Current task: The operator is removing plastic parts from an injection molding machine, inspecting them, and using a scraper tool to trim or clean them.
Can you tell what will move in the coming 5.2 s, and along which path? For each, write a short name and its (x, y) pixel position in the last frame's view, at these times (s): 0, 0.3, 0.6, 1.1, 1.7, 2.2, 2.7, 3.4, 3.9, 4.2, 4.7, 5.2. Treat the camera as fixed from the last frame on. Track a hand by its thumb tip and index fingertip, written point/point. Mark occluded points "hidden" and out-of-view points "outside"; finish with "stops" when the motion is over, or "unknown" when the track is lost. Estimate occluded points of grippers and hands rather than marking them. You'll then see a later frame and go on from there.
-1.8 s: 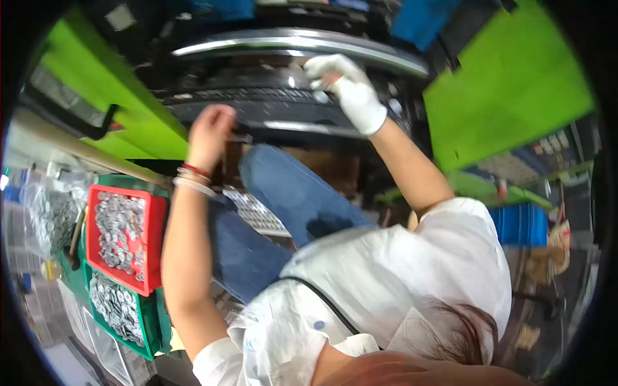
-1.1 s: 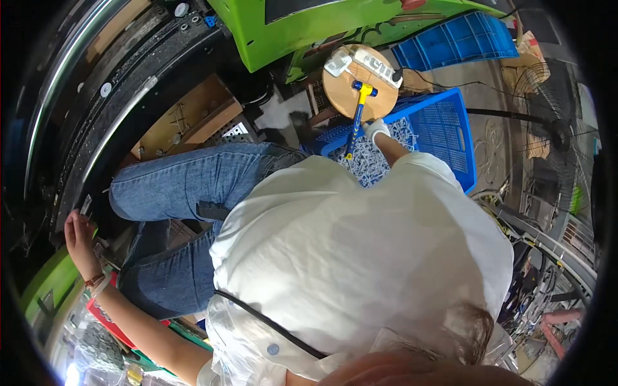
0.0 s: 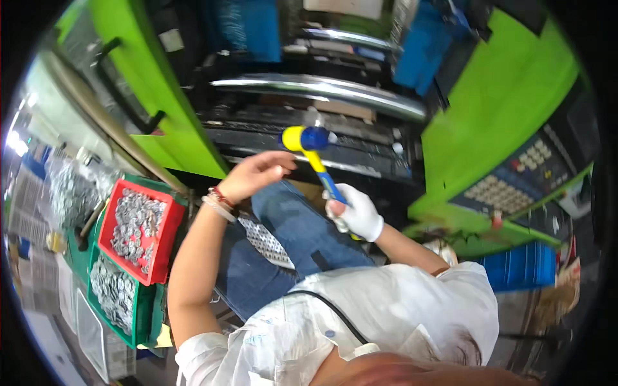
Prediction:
yellow and blue mallet: (320, 172) (254, 145) (294, 77) (361, 0) outside (297, 1) (300, 2) (337, 0) outside outside outside outside
left hand: (280, 168)/(290, 158) (255, 135)/(263, 141) (257, 129)/(266, 122) (245, 135)/(252, 133) (242, 135)/(251, 136) (246, 134)/(254, 135) (248, 134)/(256, 135) (247, 135)/(256, 136) (247, 137)/(255, 139) (252, 135)/(261, 137) stops
right hand: (330, 203)/(326, 201) (271, 190)/(277, 194) (305, 119)/(299, 131) (350, 11)/(329, 17) (313, 8)/(295, 17) (294, 11)/(279, 21) (297, 13)/(283, 24) (323, 7)/(304, 16) outside outside/(310, 9) (331, 6)/(317, 12) (331, 2)/(315, 8)

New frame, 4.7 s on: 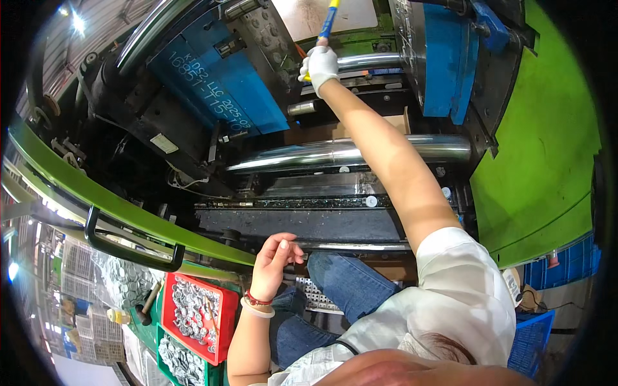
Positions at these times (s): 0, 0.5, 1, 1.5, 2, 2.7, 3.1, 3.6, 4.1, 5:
yellow and blue mallet: (328, 22) (326, 22) (316, 26) (308, 40) (276, 51) (292, 28) (315, 41) (310, 56) (330, 50) (346, 30)
right hand: (320, 40)/(307, 54) (317, 36)/(303, 49) (299, 47)/(291, 59) (299, 56)/(286, 74) (286, 57)/(278, 78) (294, 43)/(286, 60) (313, 51)/(302, 68) (309, 76)/(301, 96) (324, 70)/(309, 88) (337, 38)/(317, 51)

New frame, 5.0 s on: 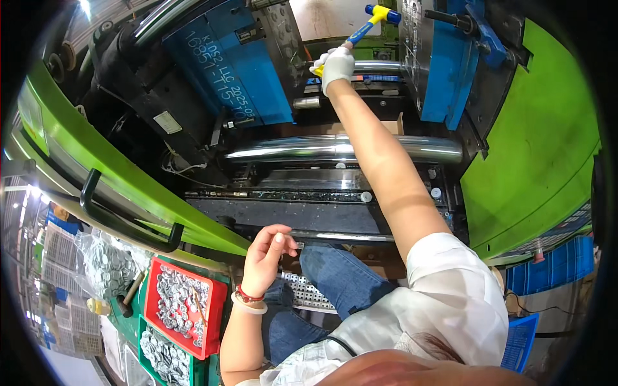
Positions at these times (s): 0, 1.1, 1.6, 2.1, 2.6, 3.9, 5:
yellow and blue mallet: (358, 35) (303, 49) (304, 54) (310, 51) (320, 54) (309, 84) (328, 57)
right hand: (349, 41)/(329, 51) (298, 62)/(289, 78) (301, 62)/(292, 78) (309, 62)/(302, 78) (321, 65)/(311, 82) (307, 99)/(298, 119) (328, 64)/(316, 79)

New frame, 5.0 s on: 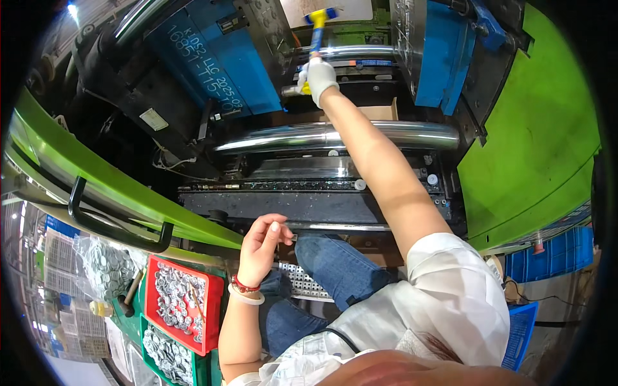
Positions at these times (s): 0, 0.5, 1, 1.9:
yellow and blue mallet: (316, 42) (327, 41) (331, 42) (338, 56)
right hand: (316, 49)/(304, 65) (323, 46)/(304, 61) (319, 47)/(301, 60) (333, 60)/(313, 72)

